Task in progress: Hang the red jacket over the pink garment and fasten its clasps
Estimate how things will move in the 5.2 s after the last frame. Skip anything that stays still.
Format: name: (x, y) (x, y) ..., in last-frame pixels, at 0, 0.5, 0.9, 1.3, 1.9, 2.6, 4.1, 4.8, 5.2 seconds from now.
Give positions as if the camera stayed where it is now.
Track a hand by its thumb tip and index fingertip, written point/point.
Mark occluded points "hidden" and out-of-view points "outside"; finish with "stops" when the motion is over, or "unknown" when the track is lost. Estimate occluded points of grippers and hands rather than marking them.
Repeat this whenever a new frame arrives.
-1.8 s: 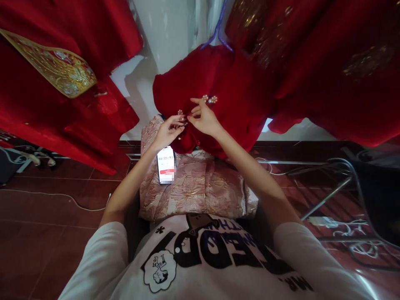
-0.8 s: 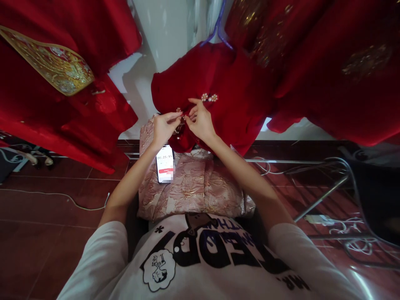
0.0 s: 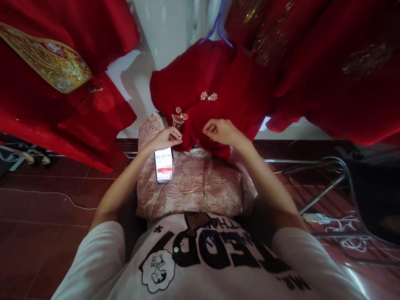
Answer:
left hand: (180, 143)/(179, 138) (181, 145)/(184, 141) (183, 146)/(187, 141) (184, 145)/(187, 142) (184, 142)/(185, 140) (183, 141)/(185, 140) (185, 138)/(183, 141) (190, 127)/(186, 124) (184, 114)/(182, 116)
right hand: (205, 133)/(202, 133) (195, 147)/(198, 144) (195, 148)/(195, 143) (193, 146)/(197, 142) (190, 140)/(185, 140) (189, 139)/(185, 139) (216, 112)/(218, 110) stops

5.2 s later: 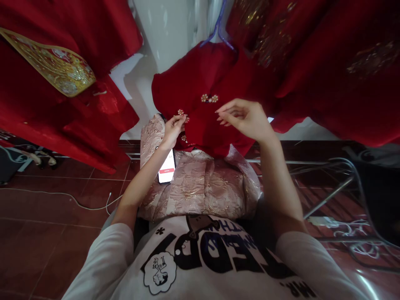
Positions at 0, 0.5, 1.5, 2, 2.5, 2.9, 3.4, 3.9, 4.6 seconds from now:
red jacket with flower clasps: (210, 98) (212, 98) (217, 91) (215, 81) (212, 95) (167, 129) stops
pink brocade garment: (198, 182) (198, 182) (198, 182) (199, 168) (199, 168) (200, 167) (198, 165) (199, 168) (199, 168)
left hand: (186, 115)/(184, 118) (206, 113)/(206, 109) (197, 100)/(188, 102) unknown
right hand: (217, 115)/(218, 114) (217, 116)/(219, 114) (201, 85)/(213, 76) (233, 92)/(251, 78) unknown

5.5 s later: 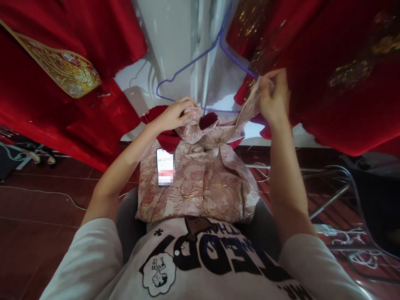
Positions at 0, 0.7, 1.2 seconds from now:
left hand: (196, 111)/(194, 112) (149, 98)/(151, 104) (149, 98)/(150, 105)

